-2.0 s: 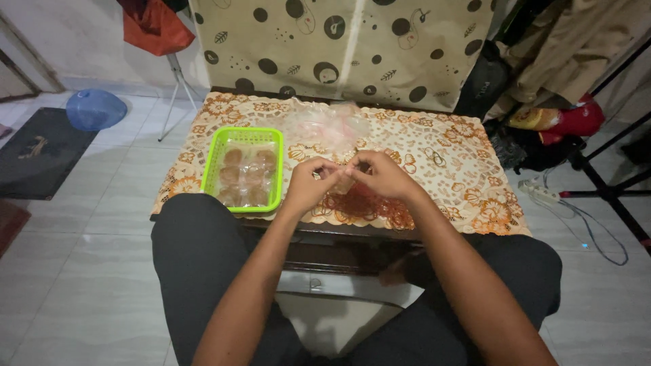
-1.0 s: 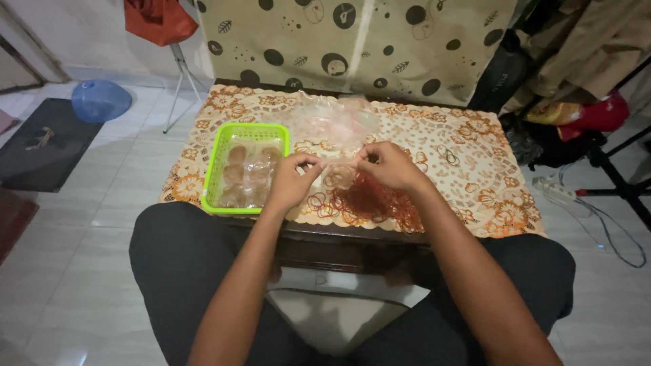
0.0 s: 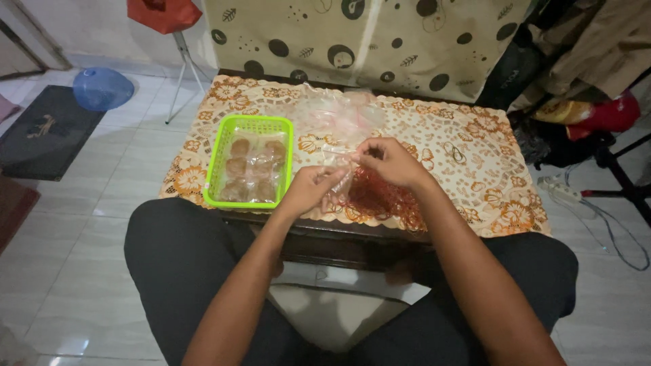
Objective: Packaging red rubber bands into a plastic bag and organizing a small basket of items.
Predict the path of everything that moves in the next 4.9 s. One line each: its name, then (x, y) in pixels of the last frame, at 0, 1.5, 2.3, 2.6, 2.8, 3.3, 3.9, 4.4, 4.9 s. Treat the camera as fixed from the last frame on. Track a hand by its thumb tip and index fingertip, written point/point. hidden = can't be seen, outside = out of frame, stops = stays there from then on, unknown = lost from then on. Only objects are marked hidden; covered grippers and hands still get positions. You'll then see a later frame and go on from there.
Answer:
small clear bag filled with rubber bands: (339, 179) (265, 131) (257, 132) (252, 132) (252, 131) (255, 132) (250, 135) (244, 140) (246, 144)
left hand: (342, 175)/(345, 174) (258, 143)/(258, 143) (248, 153)/(254, 139) (251, 149)/(251, 133) (250, 152)/(252, 135) (247, 150)/(250, 136) (246, 142)/(244, 128) (237, 140)/(227, 125) (243, 162)/(242, 140)
right hand: (358, 162)/(357, 162) (280, 121)/(282, 125) (261, 163)/(259, 144) (263, 160)/(261, 144) (261, 164)/(257, 147) stops

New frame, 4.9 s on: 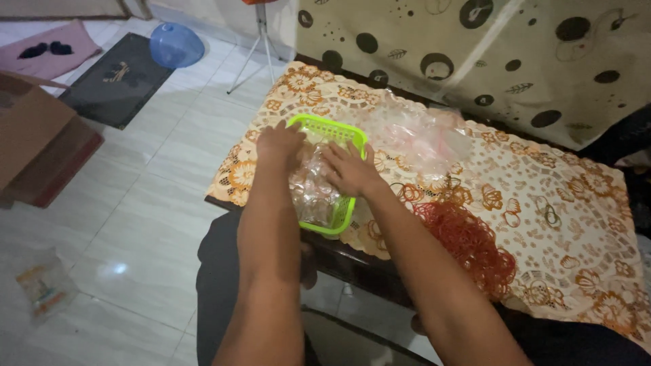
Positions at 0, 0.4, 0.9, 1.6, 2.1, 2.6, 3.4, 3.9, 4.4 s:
small clear bag filled with rubber bands: (314, 153) (312, 156) (316, 151) (318, 142) (327, 135) stops
green plastic basket: (320, 175) (320, 175) (320, 175) (320, 175) (320, 165) (324, 156) stops
left hand: (301, 165)/(306, 139) (294, 174)/(313, 142) (311, 170)/(314, 134) (318, 136)/(302, 118) (294, 134)/(290, 123) (294, 119)/(294, 112) (293, 120)/(295, 119) (291, 119)/(293, 103) (311, 109)/(304, 105)
right hand: (323, 175)/(320, 152) (318, 170)/(318, 153) (325, 163)/(322, 144) (324, 154)/(320, 135) (337, 144)/(340, 123) (356, 138)/(366, 114) (353, 137)/(364, 110) (353, 131)/(366, 112) (380, 140)/(385, 121)

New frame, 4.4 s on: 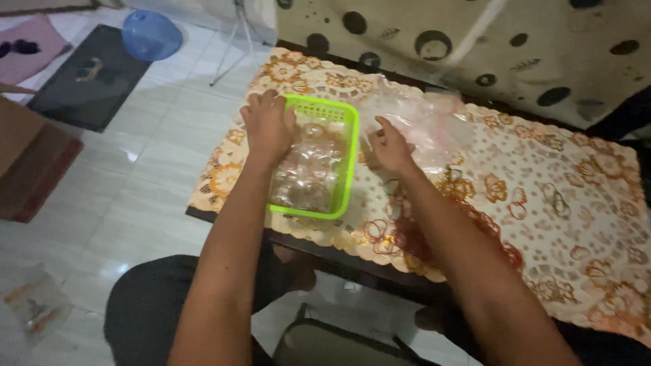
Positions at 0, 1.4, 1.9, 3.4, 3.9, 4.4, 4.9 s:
small clear zip bag: hidden hidden hidden (417, 163) (422, 169) (456, 185) (429, 230)
left hand: (292, 110)/(284, 105) (424, 138)/(417, 140) (421, 159)/(416, 161) (397, 152)/(397, 153) (408, 162)/(415, 157) (438, 194)/(440, 186) (411, 230)/(409, 225)
right hand: (372, 137)/(376, 116) (438, 140)/(440, 141) (437, 163)/(435, 169) (419, 178)/(415, 184) (439, 171)/(448, 150) (476, 194)/(473, 193) (447, 254)/(457, 239)

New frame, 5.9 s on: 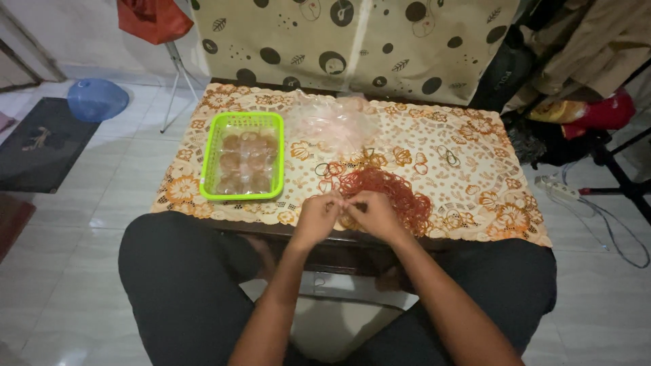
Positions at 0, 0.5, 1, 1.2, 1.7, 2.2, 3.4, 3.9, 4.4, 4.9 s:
left hand: (344, 204)/(349, 203) (342, 201)/(339, 205) (343, 198)/(342, 201) (345, 199)/(346, 198) (340, 200)/(336, 201) (359, 226)/(351, 175) (353, 208)/(343, 176) (353, 214)/(349, 185) (352, 216)/(353, 192) (352, 213)/(355, 182)
right hand: (345, 208)/(343, 205) (356, 195)/(355, 197) (350, 195)/(348, 197) (344, 194)/(343, 200) (355, 196)/(354, 198) (359, 199)/(352, 200) (357, 195)/(350, 189) (346, 194)/(341, 199) (347, 194)/(340, 205) (340, 202)/(339, 217)

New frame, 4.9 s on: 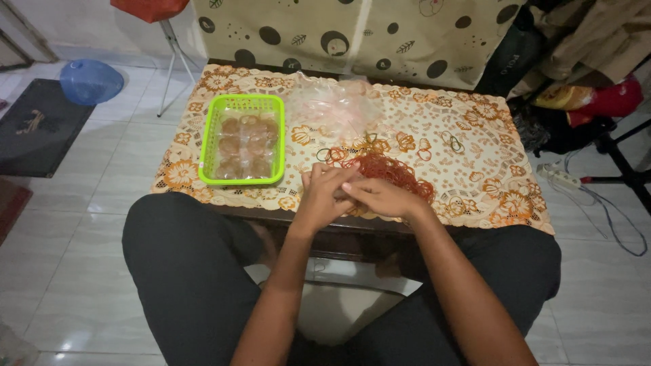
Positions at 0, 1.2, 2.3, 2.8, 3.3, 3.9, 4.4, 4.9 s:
small clear zip bag: (344, 190) (319, 176) (314, 179) (316, 180) (321, 176) (319, 180) (312, 181) (310, 181)
red rubber band: hidden hidden (357, 172) (360, 162) (346, 168) (319, 179) hidden hidden
left hand: (356, 201)/(359, 170) (338, 184)/(319, 162) (331, 191)/(313, 165) (332, 191)/(318, 161) (340, 189)/(318, 157) (340, 189)/(317, 160) (333, 189)/(306, 160) (332, 190)/(305, 160)
right hand: (345, 190)/(343, 205) (369, 193)/(370, 191) (355, 176)/(355, 173) (362, 158)/(358, 157) (354, 165)/(349, 166) (346, 167)/(339, 165) (345, 189)/(345, 183) (335, 187)/(338, 185)

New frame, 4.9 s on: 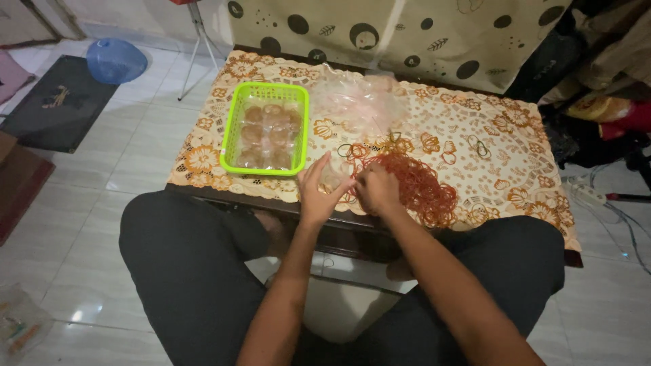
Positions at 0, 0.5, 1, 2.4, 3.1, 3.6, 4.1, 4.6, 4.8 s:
small clear zip bag: (333, 176) (333, 175) (342, 177) (350, 176) (346, 177) (351, 180) (352, 183) (361, 187) (363, 184)
red rubber band: (357, 179) (371, 167) (371, 165) (356, 172) hidden hidden hidden hidden hidden
red rubber band: hidden hidden hidden hidden hidden hidden (417, 171) (394, 171) (385, 173)
left hand: (355, 187)/(329, 154) (355, 185)/(330, 153) (361, 189)/(342, 157) (369, 190)/(347, 154) (368, 187)/(343, 156) (371, 194)/(349, 158) (372, 195)/(352, 160) (381, 201)/(361, 165) (385, 200)/(365, 163)
right hand: (356, 184)/(358, 182) (372, 163)/(369, 164) (382, 162)/(374, 162) (367, 174)/(360, 170) (420, 185)/(423, 184) (402, 201)/(406, 194) (416, 177)/(416, 177) (398, 167)/(395, 161) (390, 169)/(389, 164)

